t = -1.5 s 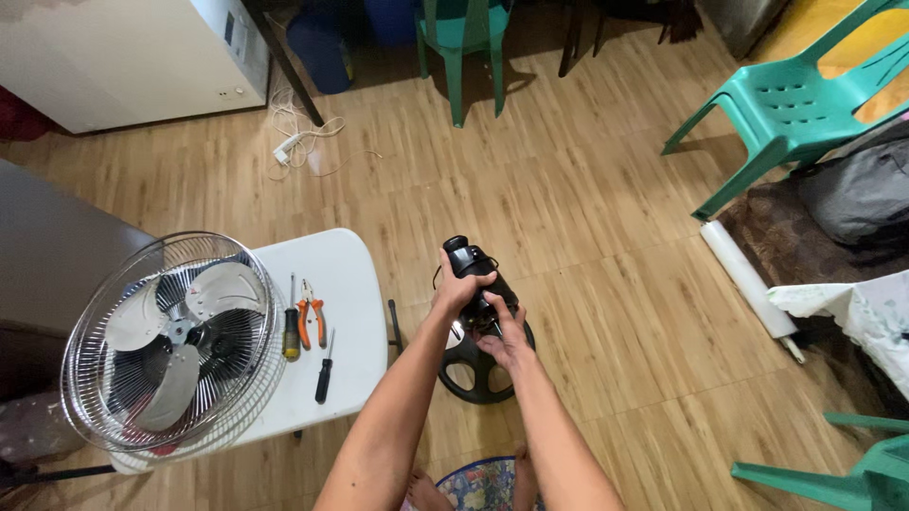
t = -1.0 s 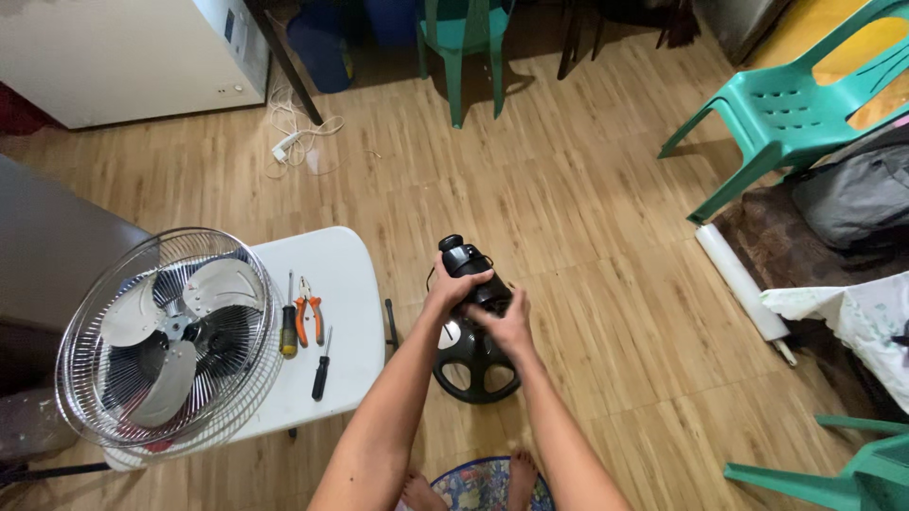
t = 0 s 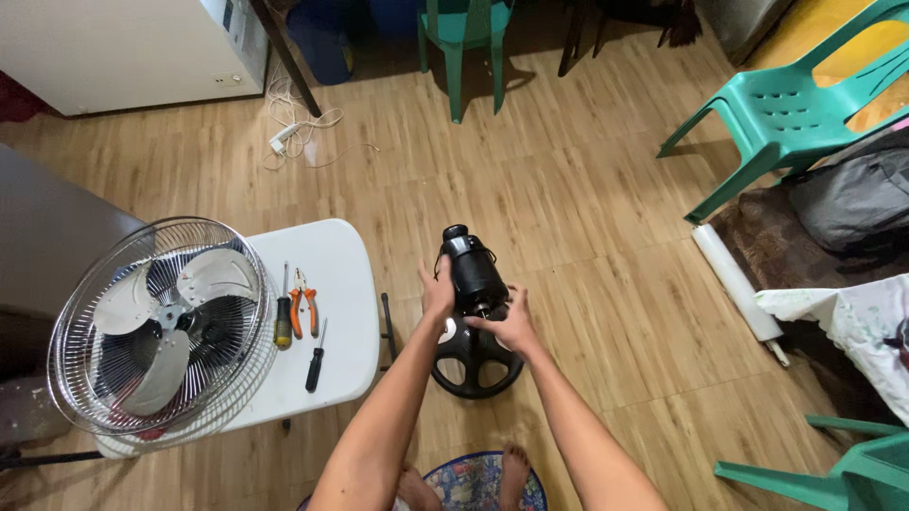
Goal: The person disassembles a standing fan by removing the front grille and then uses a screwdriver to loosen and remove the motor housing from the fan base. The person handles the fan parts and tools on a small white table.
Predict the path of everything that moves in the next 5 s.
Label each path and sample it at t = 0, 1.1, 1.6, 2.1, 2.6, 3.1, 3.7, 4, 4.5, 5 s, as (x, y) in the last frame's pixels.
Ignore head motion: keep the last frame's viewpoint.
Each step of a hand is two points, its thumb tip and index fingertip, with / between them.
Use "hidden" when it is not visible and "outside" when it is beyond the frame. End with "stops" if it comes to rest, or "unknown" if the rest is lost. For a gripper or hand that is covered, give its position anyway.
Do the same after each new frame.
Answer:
black fan motor head on stand: (474, 275) (472, 269) (476, 239) (471, 270) (469, 294) (472, 304) (475, 274) (471, 258) (515, 217) (545, 186)
left hand: (446, 258)/(418, 258) (455, 282)/(462, 304) (460, 245)/(471, 270) (454, 283)/(463, 295) (468, 298)/(455, 314) (477, 314)/(475, 324) (472, 284)/(483, 307) (465, 268)/(475, 301) (434, 296)/(449, 264) (536, 302)/(515, 266)
right hand: (471, 321)/(507, 285) (509, 282)/(502, 297) (515, 247)/(494, 263) (504, 282)/(487, 294) (500, 297)/(499, 307) (511, 341)/(506, 335) (461, 353)/(477, 346) (473, 340)/(480, 334) (470, 322)/(481, 329) (476, 312)/(483, 301)

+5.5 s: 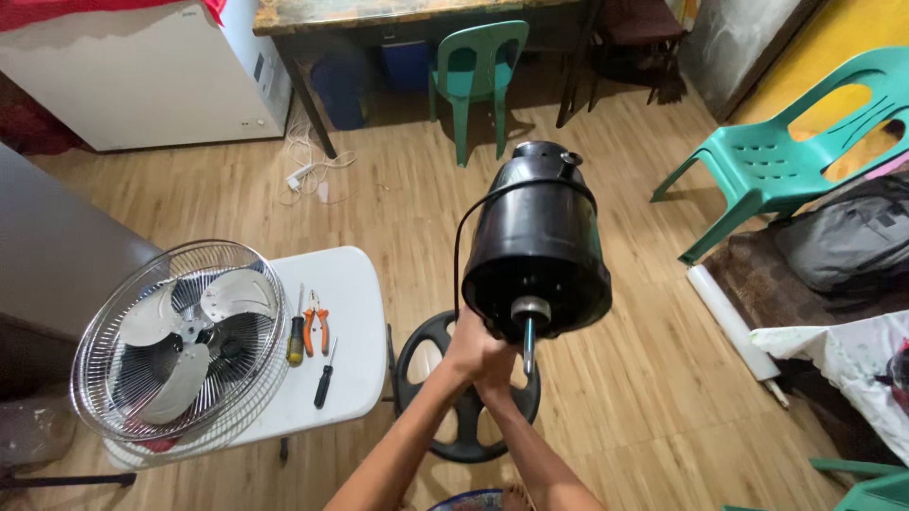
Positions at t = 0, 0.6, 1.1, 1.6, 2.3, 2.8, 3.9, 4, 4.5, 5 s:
black fan motor head on stand: (537, 244) (516, 244) (486, 256) (487, 242) (493, 234) (538, 230) (512, 273) (509, 279) (496, 310) (489, 325)
left hand: (526, 328)/(518, 311) (513, 336)/(505, 323) (509, 340)/(495, 320) (508, 342)/(507, 342) (517, 329)/(515, 326) (529, 344)/(518, 343) (508, 354)/(508, 346) (502, 356)/(505, 346) (504, 360)/(499, 343) (496, 369)/(495, 352)
right hand: (470, 337)/(478, 334) (464, 336)/(468, 333) (490, 352)/(495, 351) (463, 360)/(472, 350) (473, 353)/(480, 353) (487, 341)/(496, 344) (482, 361)/(487, 349) (485, 359)/(484, 351) (525, 347)/(517, 344) (506, 330)/(513, 305)

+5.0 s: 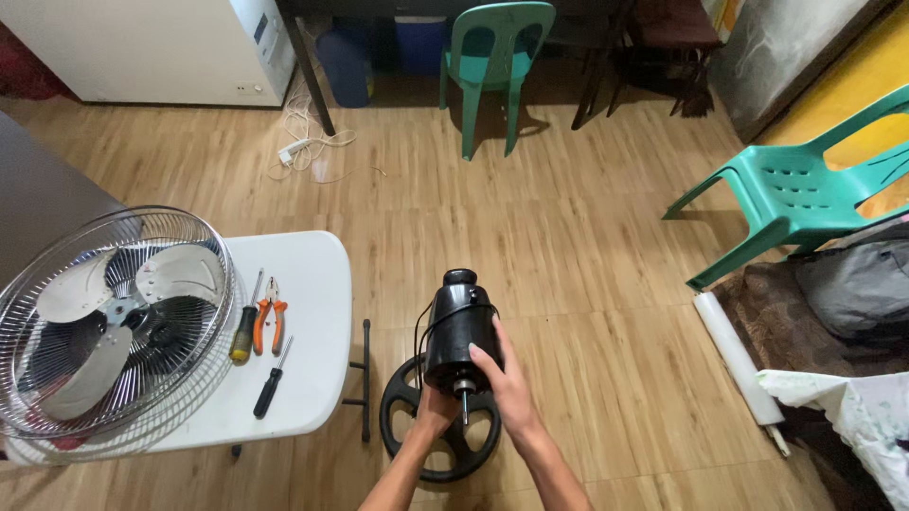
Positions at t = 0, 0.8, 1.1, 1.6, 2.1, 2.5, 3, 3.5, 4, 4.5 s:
black fan motor head on stand: (463, 335) (447, 347) (445, 356) (449, 350) (447, 340) (434, 328) (419, 331) (430, 353) (420, 342) (449, 305)
left hand: (466, 384)/(468, 364) (453, 410)/(446, 388) (401, 382)/(390, 355) (442, 321)/(435, 317) (431, 341)/(426, 336) (331, 357)/(329, 343) (261, 395)/(240, 369) (276, 386)/(255, 373) (384, 403)/(363, 349) (415, 335)/(404, 288)
right hand: (476, 347)/(491, 315) (460, 362)/(466, 335) (462, 363)/(471, 335) (462, 388)/(482, 357) (459, 354)/(474, 348) (401, 353)/(470, 298) (425, 375)/(424, 292) (453, 348)/(398, 329) (447, 368)/(414, 314) (474, 354)/(458, 271)

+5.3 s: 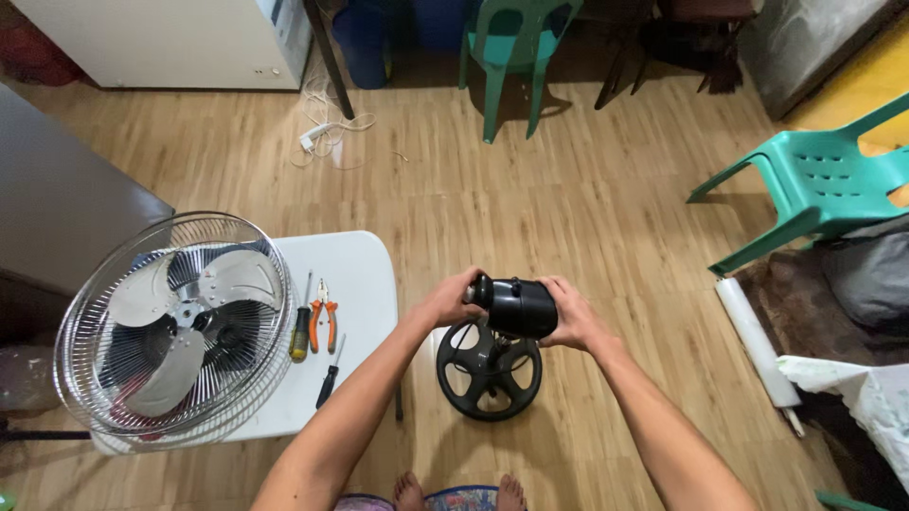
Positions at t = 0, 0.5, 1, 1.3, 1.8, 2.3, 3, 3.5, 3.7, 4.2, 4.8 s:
black fan motor head on stand: (520, 308) (522, 309) (521, 306) (522, 304) (522, 306) (525, 305) (530, 323) (532, 332) stops
left hand: (483, 315)/(483, 279) (478, 292)/(477, 258) (441, 325)/(441, 301) (460, 338)/(454, 305) (383, 398)/(382, 385) (477, 347)/(465, 310) (532, 352)/(528, 337) (541, 352)/(532, 353) (548, 357)/(537, 354) (536, 357)/(525, 353) (536, 354)/(534, 361)
right hand: (541, 343)/(537, 282) (543, 344)/(536, 283) (540, 342)/(537, 279) (540, 342)/(538, 278) (540, 344)/(538, 279) (544, 341)/(543, 269) (511, 356)/(516, 344) (514, 369)/(521, 366) (515, 372)/(523, 370) (519, 365)/(527, 361) (514, 378)/(523, 375)

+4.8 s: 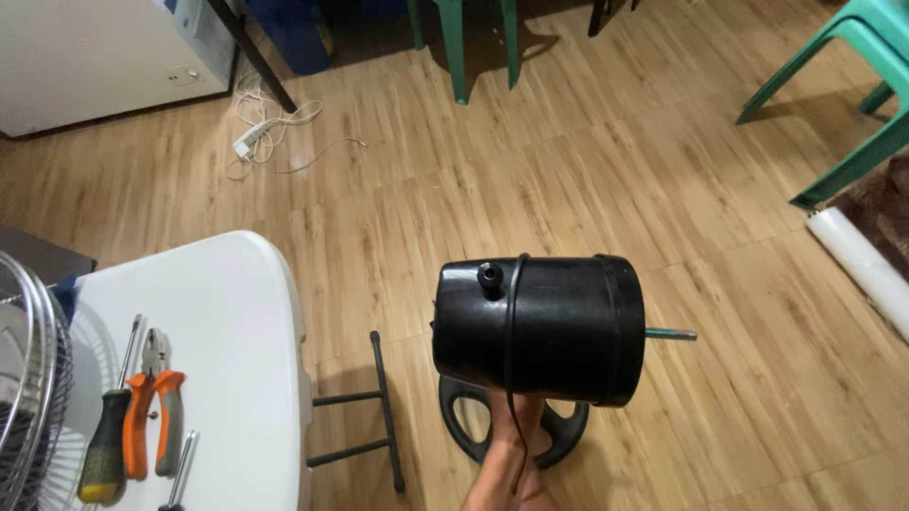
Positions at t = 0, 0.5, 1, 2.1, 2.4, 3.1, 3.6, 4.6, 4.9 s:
black fan motor head on stand: (538, 329) (540, 332) (548, 333) (556, 322) (552, 329) (552, 319) (568, 333) (528, 272) (498, 299)
left hand: (538, 359)/(537, 372) (538, 363)/(536, 373) (542, 354)/(536, 352) (534, 361)/(534, 368) (530, 363)/(531, 374) (536, 366)/(533, 367) (536, 370)/(526, 355) (556, 344)/(517, 327) (514, 391)/(470, 373)
right hand: (521, 394)/(535, 386) (547, 345)/(558, 334) (545, 363)/(557, 350) (501, 392)/(514, 372) (520, 380)/(534, 360) (520, 382)/(534, 362) (513, 390)/(527, 368) (593, 433)/(604, 387) outside

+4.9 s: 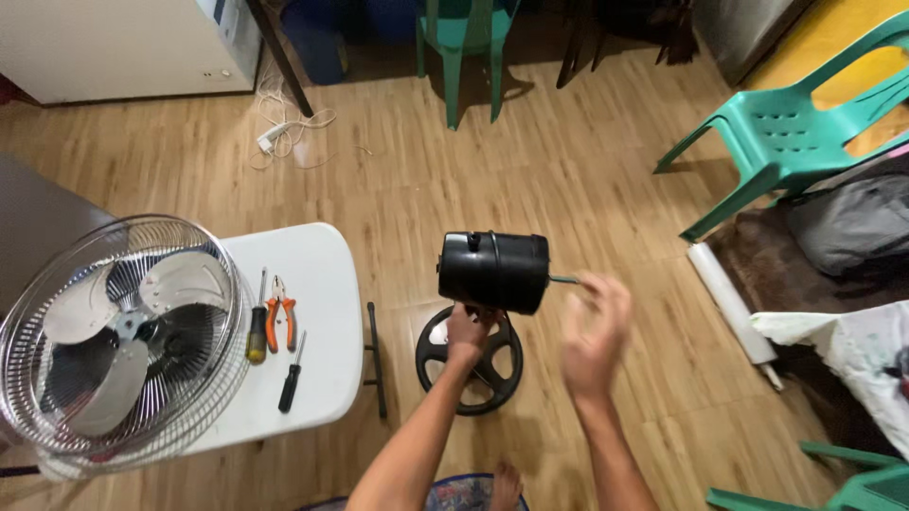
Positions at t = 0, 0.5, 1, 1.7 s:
black fan motor head on stand: (494, 273) (475, 267) (484, 273) (473, 276)
left hand: (499, 312)/(479, 306) (434, 323)/(428, 299) (478, 307)/(471, 250) (363, 323)/(362, 277)
right hand: (574, 306)/(583, 287) (463, 313)/(481, 229) (482, 307)/(484, 235) (473, 325)/(480, 239)

